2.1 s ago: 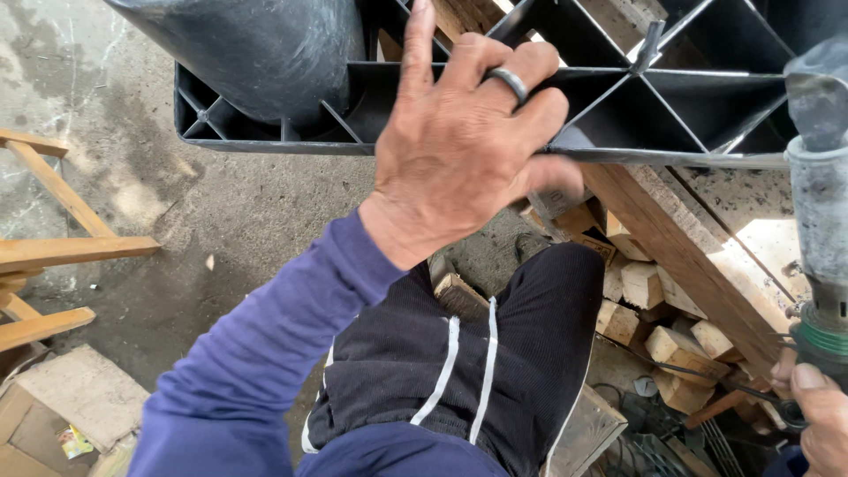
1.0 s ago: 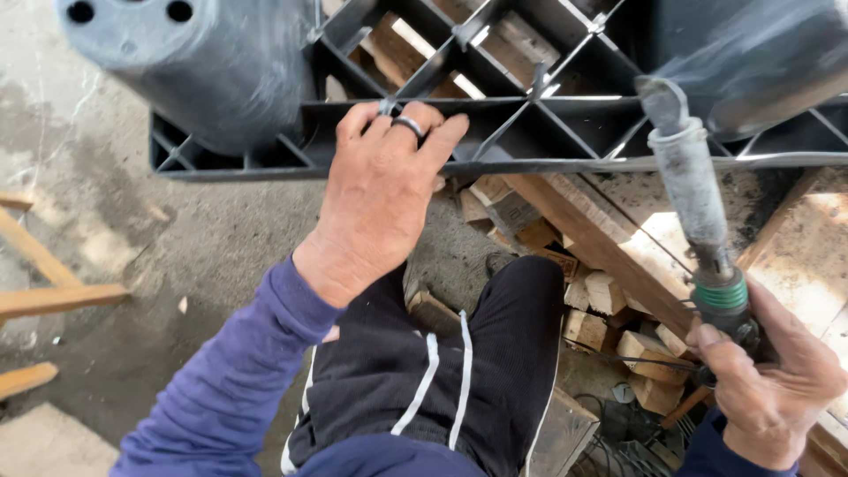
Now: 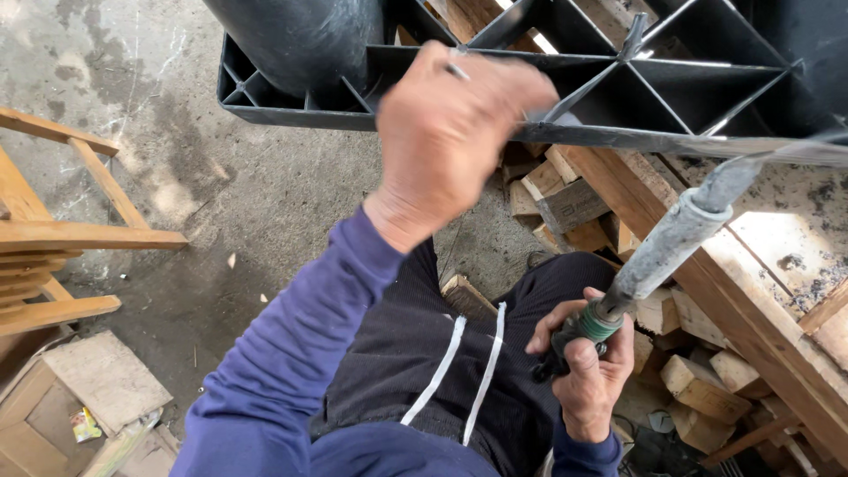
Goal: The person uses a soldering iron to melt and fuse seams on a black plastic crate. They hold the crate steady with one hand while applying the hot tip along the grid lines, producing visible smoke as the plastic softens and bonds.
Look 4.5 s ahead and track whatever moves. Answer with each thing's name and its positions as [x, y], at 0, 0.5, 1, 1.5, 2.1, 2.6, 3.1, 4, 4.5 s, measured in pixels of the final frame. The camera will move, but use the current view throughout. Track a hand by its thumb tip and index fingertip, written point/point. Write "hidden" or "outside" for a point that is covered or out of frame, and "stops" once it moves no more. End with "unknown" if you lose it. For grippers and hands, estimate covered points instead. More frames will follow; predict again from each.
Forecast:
green-handled soldering iron: [636, 278] [618, 288] [655, 300] [542, 254] [524, 235] [529, 237] [516, 243] [530, 238] [534, 239]
left hand: [539, 114]/[518, 68] [519, 171]/[538, 144] [547, 123]/[537, 41] [525, 70]/[515, 61] [536, 67]/[525, 54] stops
right hand: [580, 349]/[591, 290] [583, 352]/[578, 304] [608, 359]/[611, 315] [527, 303]/[538, 277] [504, 279]/[524, 256] [503, 281]/[521, 258] [499, 282]/[508, 260] [504, 280]/[515, 260] [508, 278]/[516, 256]

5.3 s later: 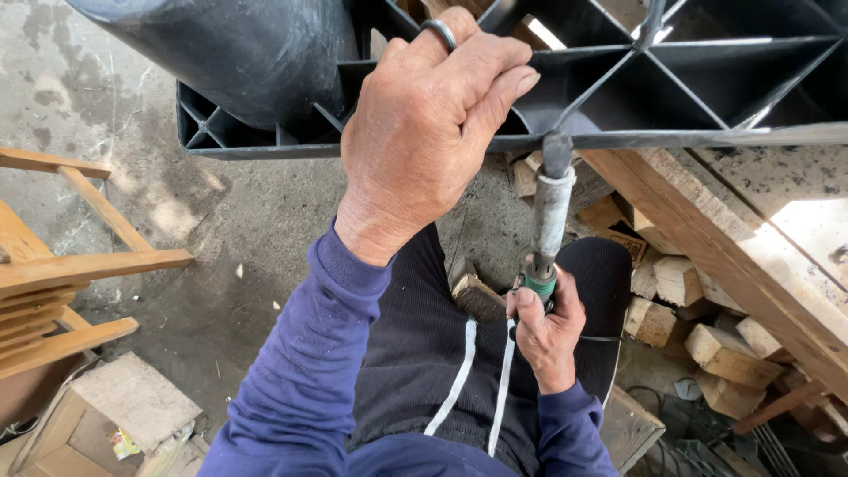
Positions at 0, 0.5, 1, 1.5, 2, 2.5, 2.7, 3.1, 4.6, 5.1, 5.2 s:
green-handled soldering iron: [546, 242] [596, 279] [655, 313] [663, 313] [583, 272] [543, 238] [530, 255] [529, 251] [553, 257] [547, 240] [562, 274]
left hand: [531, 72]/[520, 53] [508, 44]/[502, 17] [509, 52]/[505, 14] [484, 36]/outside [481, 49]/outside [485, 52]/[497, 15] [486, 52]/[500, 10] [481, 53]/[501, 7] [487, 53]/[506, 8] [481, 48]/outside [485, 41]/outside
right hand: [523, 294]/[529, 266] [592, 378]/[610, 317] [696, 446]/[719, 377] [699, 437]/[725, 376] [562, 340]/[578, 303] [529, 283]/[534, 257] [524, 296]/[524, 275] [520, 295]/[523, 266] [532, 317]/[539, 284] [544, 283]/[546, 261] [559, 317]/[552, 292]

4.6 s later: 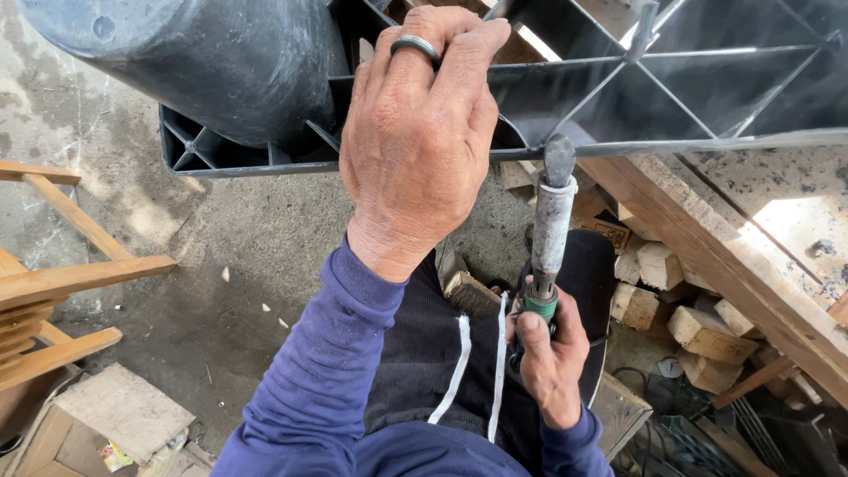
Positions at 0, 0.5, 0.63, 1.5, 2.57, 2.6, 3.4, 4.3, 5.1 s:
green-handled soldering iron: [546, 258] [538, 239] [554, 273] outside outside outside outside outside outside
black plastic grid crate: [537, 69] [537, 69] [537, 69] [537, 69] outside outside [745, 3] outside outside
left hand: [481, 70]/[501, 27] [476, 66]/[504, 8] [481, 62]/[508, 10] outside outside outside [803, 249]/[830, 207] outside outside
right hand: [528, 318]/[532, 285] [536, 282]/[538, 259] [553, 316]/[545, 290] outside outside outside [744, 449]/[790, 426] outside/[812, 390] outside

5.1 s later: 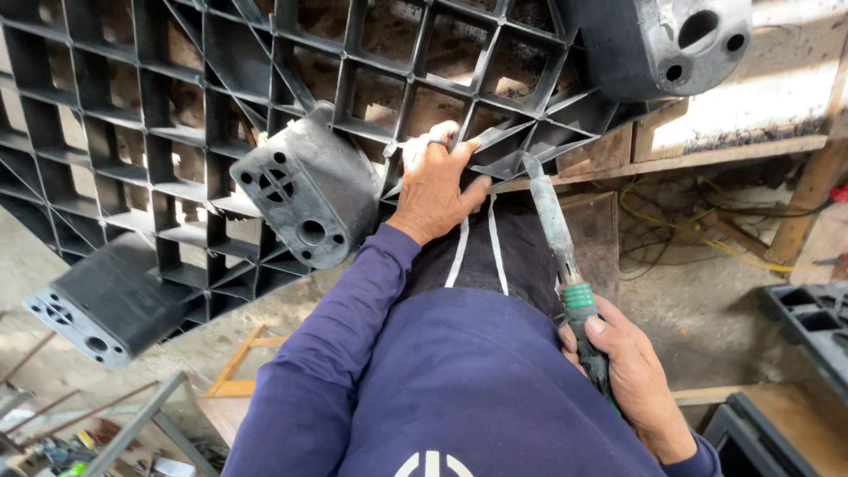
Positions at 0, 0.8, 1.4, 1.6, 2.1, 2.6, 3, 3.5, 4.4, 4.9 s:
green-handled soldering iron: [567, 268] [518, 267] [492, 275] [492, 272] [492, 268] [508, 260] [523, 263] [522, 275] [518, 266] [513, 264]
left hand: [489, 181]/[477, 137] [479, 151]/[477, 140] stops
right hand: [594, 319]/[565, 299] [542, 278]/[511, 276] [507, 284]/[478, 283] [507, 283]/[477, 277] [501, 273]/[468, 263] [519, 263]/[486, 258] [537, 264]/[502, 263] [539, 279]/[501, 275] [529, 271]/[492, 266] [527, 267]/[490, 263]

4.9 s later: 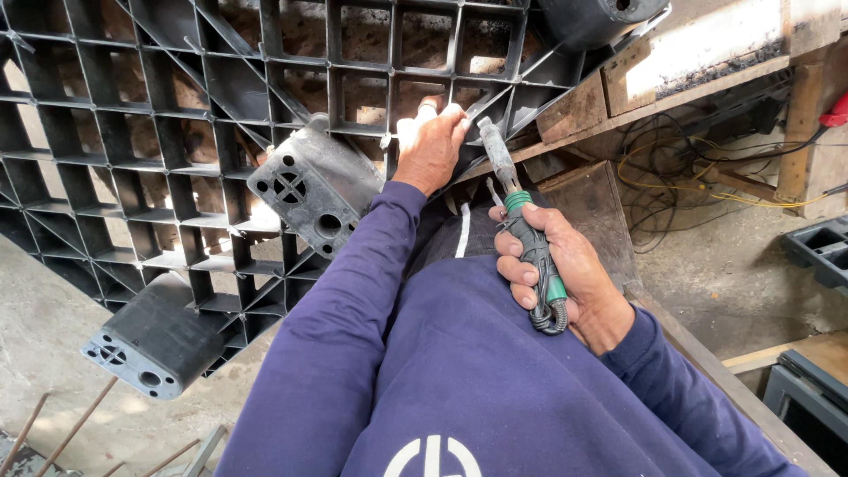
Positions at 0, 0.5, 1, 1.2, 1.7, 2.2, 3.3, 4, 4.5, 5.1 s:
green-handled soldering iron: [518, 208] [526, 221] [524, 222] [524, 217] [523, 214] [521, 214] [525, 224] [517, 220] [544, 225] [540, 213]
left hand: [467, 121]/[462, 119] [467, 122]/[463, 121] [468, 122]/[464, 118] [469, 120]/[465, 106] [466, 121]/[479, 103] [468, 120]/[480, 107] [468, 121]/[465, 103] [468, 120]/[461, 102] [468, 121]/[456, 99] [446, 114]/[439, 89]
right hand: [530, 206]/[496, 213] [541, 220]/[503, 225] [539, 220]/[500, 226] [537, 219]/[500, 225] [533, 216]/[497, 223] [534, 215]/[497, 222] [541, 224]/[503, 231] [528, 221]/[492, 227] [562, 228]/[521, 234] [556, 228]/[520, 233]

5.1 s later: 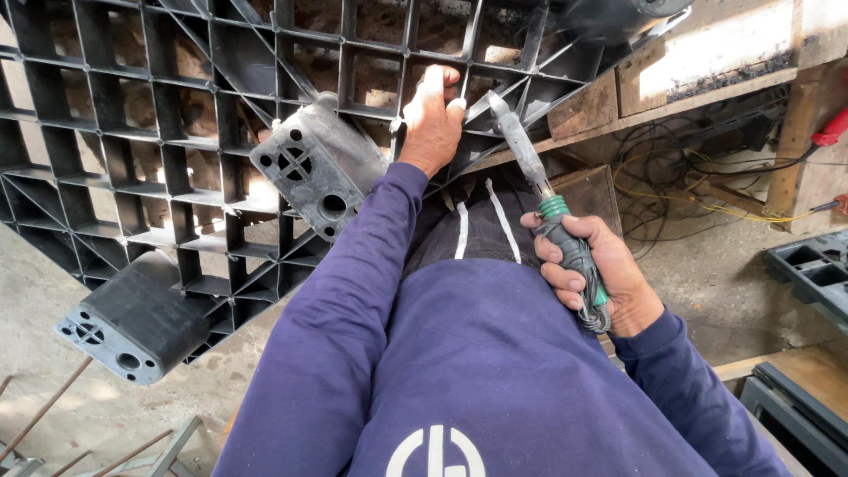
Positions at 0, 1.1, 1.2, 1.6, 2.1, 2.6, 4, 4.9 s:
green-handled soldering iron: [551, 207] [586, 154] [587, 151] [586, 145] [590, 145] [588, 146] [552, 128] [505, 96]
left hand: [458, 103]/[453, 76] [465, 100]/[457, 95] [465, 100]/[456, 96] [464, 99]/[455, 95] [465, 100]/[455, 96] [465, 101]/[455, 98] [444, 97]/[438, 78] [539, 191]/[548, 168]
right hand: [567, 222]/[529, 226] [612, 199]/[593, 136] [616, 193]/[596, 131] [613, 188]/[595, 124] [612, 188]/[601, 122] [611, 191]/[600, 121] [610, 133]/[563, 136] [522, 201]/[504, 119]

